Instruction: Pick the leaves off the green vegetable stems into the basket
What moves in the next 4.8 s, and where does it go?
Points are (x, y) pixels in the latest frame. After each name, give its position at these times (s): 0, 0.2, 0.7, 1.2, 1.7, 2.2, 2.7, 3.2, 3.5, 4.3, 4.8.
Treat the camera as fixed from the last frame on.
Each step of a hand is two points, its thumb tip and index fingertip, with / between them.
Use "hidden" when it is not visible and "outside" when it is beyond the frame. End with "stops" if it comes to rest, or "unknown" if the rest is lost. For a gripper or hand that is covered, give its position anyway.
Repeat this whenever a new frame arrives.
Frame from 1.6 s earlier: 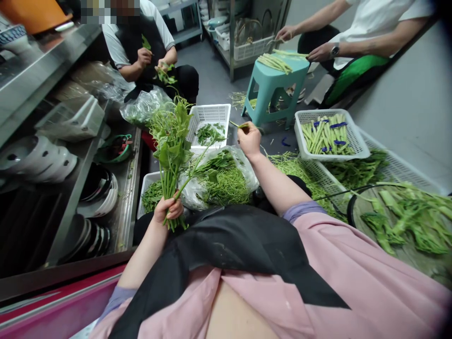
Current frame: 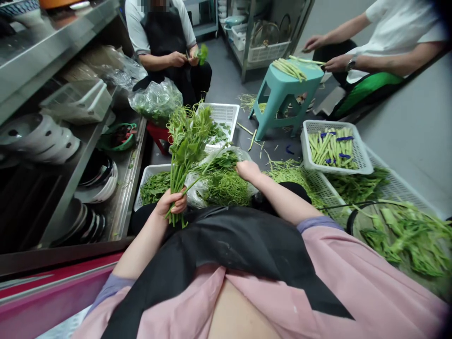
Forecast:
bunch of leafy green vegetable stems: (184, 158) (186, 158) (189, 158) (195, 159) (199, 161) (202, 163) (203, 159) (206, 163) (210, 153) (215, 157) (205, 155)
handful of picked green leaves: hidden hidden hidden hidden hidden hidden hidden hidden hidden (238, 195) (233, 171)
left hand: (183, 196)/(178, 198) (184, 195)/(180, 197) (187, 193)/(184, 193) (191, 193)/(187, 193) (197, 190)/(194, 189) (201, 188)/(199, 186) (204, 184)/(200, 185) (207, 185)/(204, 184) (211, 184)/(206, 183) (218, 174)/(218, 176) (211, 173)/(209, 171)
right hand: (235, 168)/(236, 171) (229, 157)/(226, 150) (237, 150)/(238, 155) (221, 171)/(221, 174) (250, 137)/(243, 144) (217, 182)/(219, 182) (221, 166)/(224, 167) (220, 185)/(217, 184) (216, 178)/(218, 180) (221, 164)/(227, 168) (224, 169)/(228, 171)

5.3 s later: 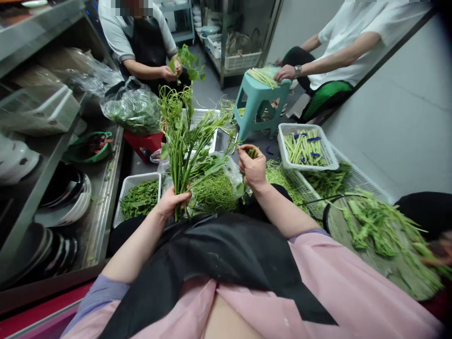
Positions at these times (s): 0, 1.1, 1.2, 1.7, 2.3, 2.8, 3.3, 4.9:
bunch of leafy green vegetable stems: (182, 151) (193, 153) (188, 155) (157, 164) (166, 163) (160, 164) (167, 166) (189, 164)
handful of picked green leaves: (251, 153) (234, 158) (239, 150) (242, 154) (233, 153) hidden hidden (237, 174)
left hand: (191, 195)/(187, 189) (194, 201)/(187, 195) (190, 204)/(183, 198) (167, 211)/(165, 205) (175, 208)/(170, 203) (167, 208)/(166, 202) (170, 205)/(170, 201) (195, 195)/(192, 191)
right hand: (238, 149)/(239, 150) (232, 160)/(231, 156) (235, 153)/(235, 149) (241, 160)/(239, 157) (219, 154)/(221, 158) (219, 189)/(224, 187) (210, 167)/(202, 165) (231, 157)/(232, 164)

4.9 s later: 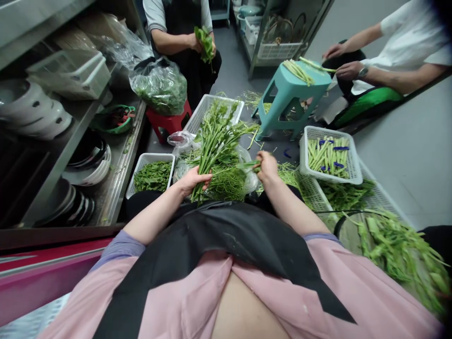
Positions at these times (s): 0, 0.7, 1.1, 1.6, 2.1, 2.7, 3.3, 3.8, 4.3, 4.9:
bunch of leafy green vegetable stems: (212, 147) (214, 158) (217, 157) (217, 154) (221, 143) (202, 144) (209, 144) (196, 147) (206, 144) (199, 143)
handful of picked green leaves: (257, 166) (227, 179) (226, 178) (240, 177) (253, 176) hidden hidden (234, 189) (240, 146) (297, 127)
left hand: (214, 178)/(209, 174) (214, 178)/(211, 177) (216, 177)/(213, 178) (216, 179)/(211, 177) (221, 176)/(214, 174) (203, 172)/(202, 171) (205, 176)/(205, 176) (199, 174)/(194, 174) (200, 184)/(198, 181) (191, 184)/(192, 184)
right hand: (255, 148)/(254, 155) (221, 181)/(219, 180) (221, 182)/(220, 186) (224, 177)/(223, 180) (252, 153)/(252, 157) unknown

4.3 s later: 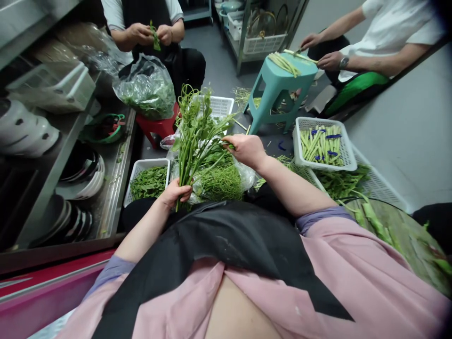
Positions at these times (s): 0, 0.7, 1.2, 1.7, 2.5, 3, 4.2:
handful of picked green leaves: (230, 146) (285, 121) hidden hidden (260, 140) (244, 151) hidden
left hand: (192, 188)/(190, 185) (183, 189)/(185, 188) (189, 191)/(193, 190) (190, 190)/(193, 190) (181, 190)/(185, 190) (179, 191)/(183, 191) (176, 194)/(180, 195)
right hand: (226, 146)/(223, 143) (280, 118)/(276, 118) (207, 165)/(215, 170) unknown

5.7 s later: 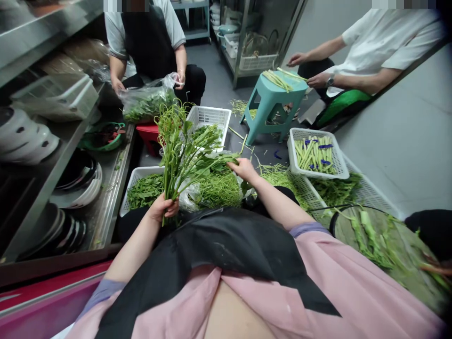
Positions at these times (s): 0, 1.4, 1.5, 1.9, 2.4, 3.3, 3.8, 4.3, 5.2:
bunch of leafy green vegetable stems: (180, 160) (175, 160) (178, 158) (191, 163) (194, 162) (203, 165) (200, 170) (204, 159) (201, 161)
handful of picked green leaves: hidden hidden hidden hidden (256, 153) hidden hidden (243, 160) (219, 192)
left hand: (172, 202)/(176, 202) (173, 202)/(175, 202) (175, 199)/(176, 200) (182, 197)/(180, 200) (188, 194)/(182, 197) (205, 190)/(198, 191) (201, 190)/(200, 188) (202, 190)/(200, 188) (205, 186)/(199, 186)
right hand: (227, 164)/(230, 169) (225, 172)/(229, 171) (225, 178)/(226, 174) (226, 168)/(220, 168) (243, 151)/(240, 151) (221, 174)/(218, 175) (215, 189)/(214, 188) (238, 160)/(238, 164) (214, 193)/(214, 191)

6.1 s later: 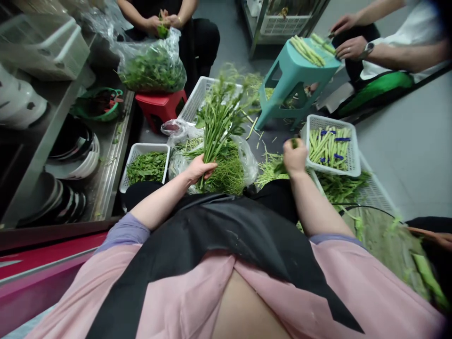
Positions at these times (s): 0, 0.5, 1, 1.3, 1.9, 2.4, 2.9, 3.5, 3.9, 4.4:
bunch of leafy green vegetable stems: (216, 130) (216, 146) (212, 137) (196, 147) (217, 137) (223, 141) (219, 138) (219, 136) (218, 139) (207, 144)
handful of picked green leaves: (291, 151) (225, 131) hidden hidden hidden hidden hidden hidden hidden hidden
left hand: (221, 163)/(213, 161) (213, 176)/(209, 171) (204, 171)/(204, 167) (196, 161)/(198, 161) (201, 169)/(205, 168) (207, 180)/(204, 178) (204, 178)/(202, 172) (205, 174)/(200, 171) (205, 175)/(197, 175) (194, 178)/(187, 179)
right hand: (270, 143)/(274, 147) (216, 100)/(225, 112) unknown

